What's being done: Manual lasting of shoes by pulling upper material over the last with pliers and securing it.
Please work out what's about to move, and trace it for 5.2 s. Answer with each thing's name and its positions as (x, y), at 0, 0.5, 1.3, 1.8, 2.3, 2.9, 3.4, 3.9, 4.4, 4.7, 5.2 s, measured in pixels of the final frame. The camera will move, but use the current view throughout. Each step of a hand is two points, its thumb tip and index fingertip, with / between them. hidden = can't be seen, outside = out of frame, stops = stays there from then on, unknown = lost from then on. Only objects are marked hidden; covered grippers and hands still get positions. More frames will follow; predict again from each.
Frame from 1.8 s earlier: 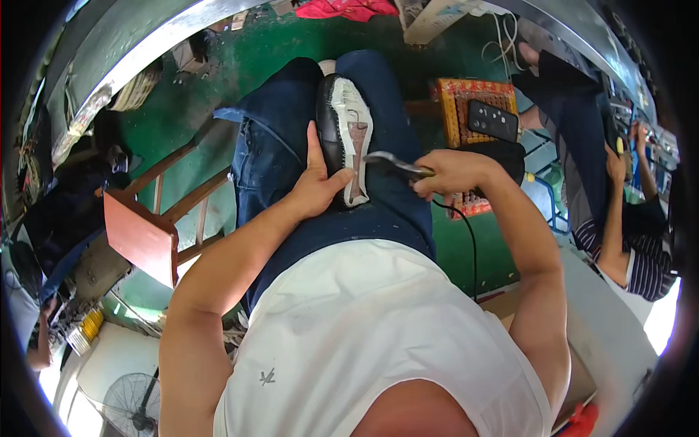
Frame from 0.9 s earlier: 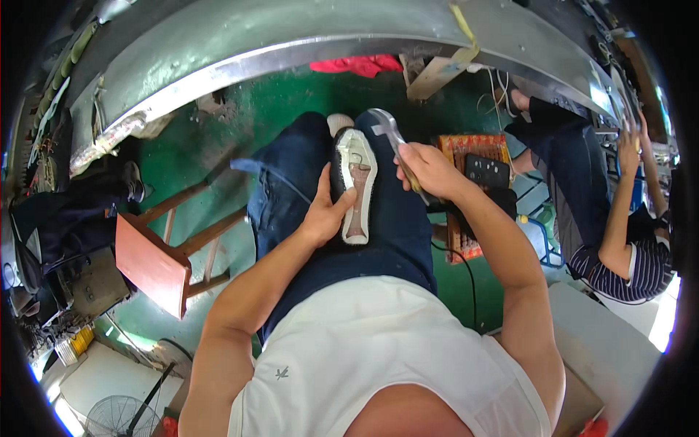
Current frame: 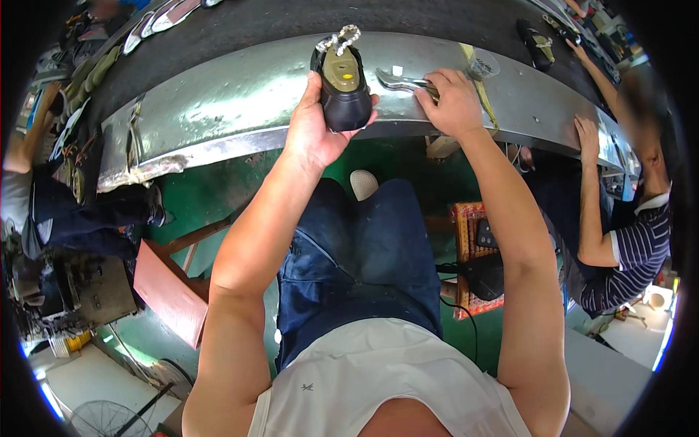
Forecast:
metal lasting pliers: (408, 83) (415, 87) (423, 92) (423, 92) (423, 92) (423, 92) (423, 92) (423, 92) (415, 100) (421, 180) (420, 199)
black shoe on olive last: (342, 82) (365, 64) (370, 235) (369, 234) (332, 103) (384, 0) (384, 0) (384, 0) (384, 0) (384, 0) hidden
black shoe on olive last: hidden outside outside outside outside outside outside (270, 8) (247, 72) (236, 81) (366, 235)
black shoe on olive last: hidden outside outside outside outside outside outside (231, 13) (192, 71) (190, 87) (190, 87)
left hand: (309, 75)/(352, 76) (332, 62)/(372, 60) (351, 218)/(344, 206) (357, 213)/(359, 208) (345, 157)/(318, 106) outside outside (239, 31)/(220, 45) (245, 87)/(223, 60) (266, 54)/(246, 55) (371, 249)/(353, 198)
right hand: (420, 90)/(429, 78) (420, 92)/(429, 81) (381, 216)/(359, 222) (383, 218)/(365, 224) (403, 140)/(409, 108) (441, 112)/(447, 85) (440, 123)/(448, 99) (430, 113)/(438, 88) (435, 125)/(442, 97) (433, 205)/(439, 185) (411, 233)/(410, 225)

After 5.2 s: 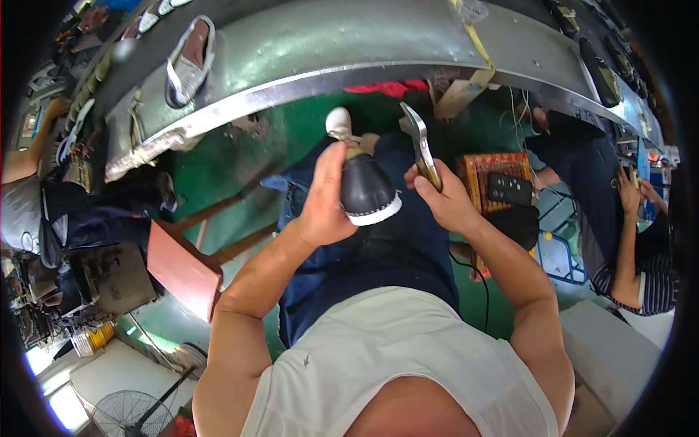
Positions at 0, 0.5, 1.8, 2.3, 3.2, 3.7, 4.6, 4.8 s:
metal lasting pliers: (421, 144) (410, 170) (355, 169) (386, 180) (410, 163) (412, 189) (397, 225) (397, 222)
black shoe on olive last: (366, 184) (382, 223) (369, 186) (358, 209) (372, 174) (378, 206) (387, 205) (388, 207)
left hand: (372, 198)/(342, 138) (357, 191)/(383, 186) (349, 176)/(349, 157) (361, 214)/(355, 176) (374, 191)/(355, 159) (370, 220)/(372, 196) (384, 244)/(359, 202) (375, 229)/(366, 204)
right hand: (414, 181)/(413, 173) (398, 210)/(399, 184) (377, 210)/(371, 160) (378, 234)/(376, 182) (387, 199)/(393, 183) (404, 215)/(403, 212) (435, 233)/(418, 215) (436, 234)/(435, 220)

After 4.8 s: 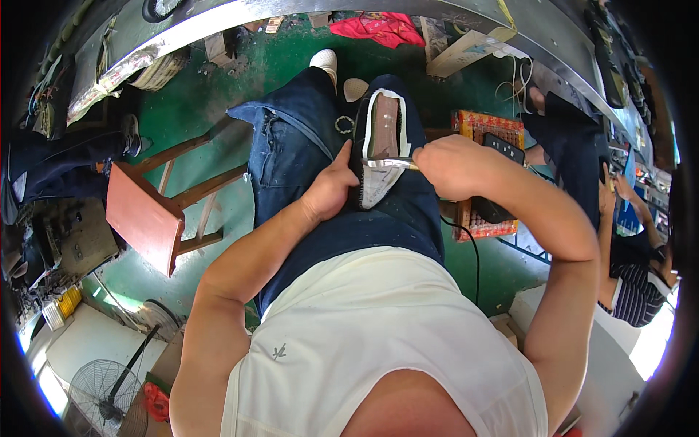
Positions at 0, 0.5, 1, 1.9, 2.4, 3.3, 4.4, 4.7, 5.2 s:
metal lasting pliers: (391, 163) (374, 174) (397, 140) (388, 152) (435, 147) (406, 139) (408, 119) (388, 137) (386, 178)
black shoe on olive last: (381, 146) (361, 138) (370, 138) (370, 142) (370, 110) (377, 148) (375, 146) stops
left hand: (364, 168)/(353, 142) (325, 141)/(334, 136) (361, 154)/(361, 127) (365, 171)/(339, 129) (375, 116)/(375, 43) (355, 143)/(356, 133) (375, 139)/(375, 111) (376, 138)/(347, 110) (385, 138)/(377, 122)
right hand: (433, 182)/(432, 167) (394, 200)/(394, 188) (415, 164)/(418, 160) (401, 172)/(411, 181) (433, 167)/(426, 171) (424, 172)/(433, 169) (412, 132)/(408, 148) (404, 147)/(409, 155) (412, 196)/(412, 185)

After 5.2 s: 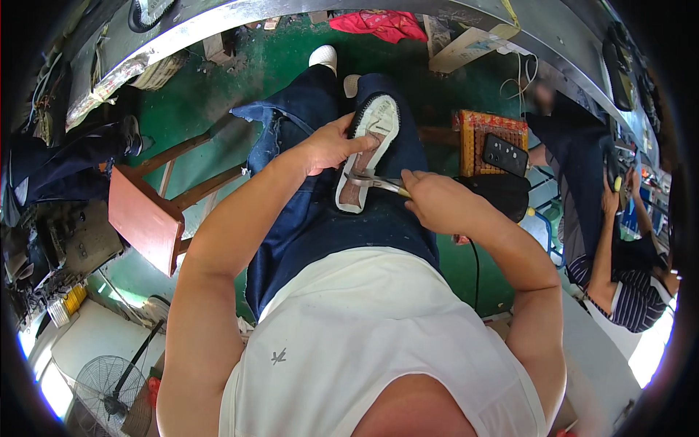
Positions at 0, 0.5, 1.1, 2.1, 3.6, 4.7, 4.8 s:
metal lasting pliers: (380, 182) (388, 192) (402, 135) (412, 137) (378, 140) (407, 130) (405, 131)
black shoe on olive last: (151, 12) (151, 12) (151, 12) hidden (339, 144) (369, 186) (367, 189)
left hand: (379, 141)/(373, 124) (371, 148)/(359, 120) (364, 175)/(347, 134) unknown
right hand: (406, 201)/(408, 189) (406, 209)/(410, 200) (409, 148)/(408, 165) (421, 143)/(407, 162) (388, 178)/(383, 172) (390, 168)/(386, 144) (381, 170)/(379, 149)

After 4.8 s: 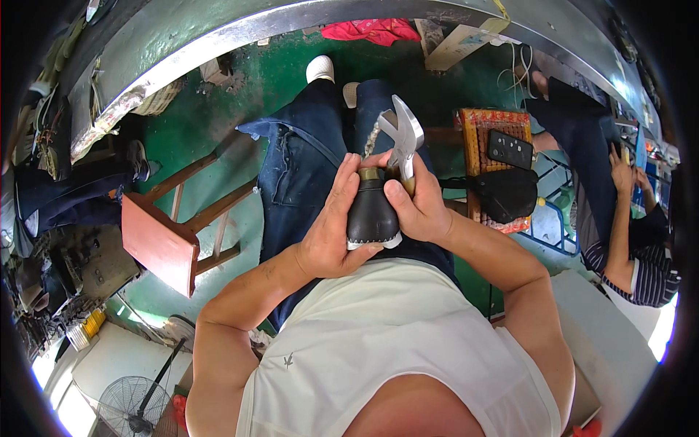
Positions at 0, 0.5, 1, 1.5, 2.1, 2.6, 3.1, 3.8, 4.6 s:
metal lasting pliers: (405, 142) (370, 116) (405, 134) (420, 155) (391, 179) (388, 187) (391, 157) (382, 135) (410, 169)
black shoe on olive last: (372, 205) (368, 173) (367, 166) (373, 167) (382, 166) (369, 163) (372, 165) (368, 168) (343, 165)
left hand: (376, 241)/(355, 172) (371, 205)/(351, 141) (354, 144)/(363, 156) (369, 199)/(367, 166) (346, 157)/(360, 156) (353, 166)/(345, 151) (363, 176)/(351, 142) (361, 176)/(358, 140) (319, 192)/(309, 150)
right hand: (385, 184)/(381, 163) (373, 201)/(376, 135) (384, 157)/(391, 149) (422, 185)/(426, 176) (425, 201)/(436, 191) (397, 217)/(406, 213) (397, 185)/(407, 184) (388, 149)/(401, 165) (412, 207)/(410, 199)

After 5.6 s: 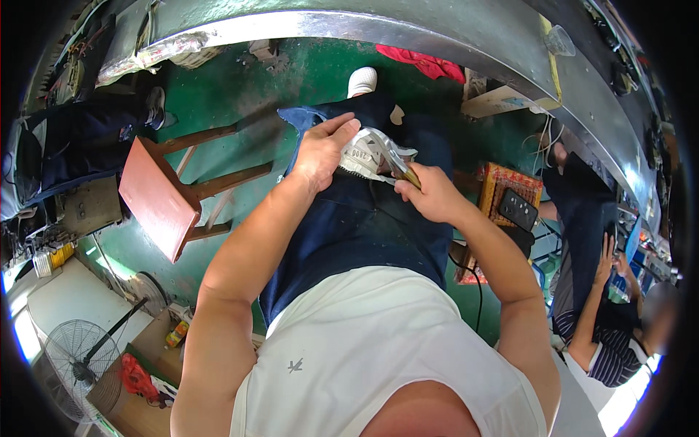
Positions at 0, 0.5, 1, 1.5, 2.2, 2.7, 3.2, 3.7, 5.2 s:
metal lasting pliers: (393, 156) (384, 182) (385, 181) (394, 198) (385, 202) (398, 183) (394, 183) (460, 197) (432, 182)
black shoe on olive last: (369, 156) (371, 168) (373, 168) (377, 179) (382, 181) (379, 184) (380, 180) (395, 166) (403, 186)
left hand: (351, 119)/(356, 123) (360, 147)/(359, 140) (355, 150)/(357, 144) (363, 163)/(358, 157) (374, 168)/(365, 159) (367, 175)/(360, 159) (359, 187)/(361, 161) (340, 195)/(364, 175) (387, 155)/(399, 154)
right hand: (400, 186)/(402, 183) (403, 213)/(406, 202) (385, 206)/(388, 202) (400, 225)/(403, 224) (397, 235)/(406, 230) (394, 205)/(401, 209) (394, 207)/(398, 203) (458, 208)/(445, 212) (443, 211)/(452, 209)

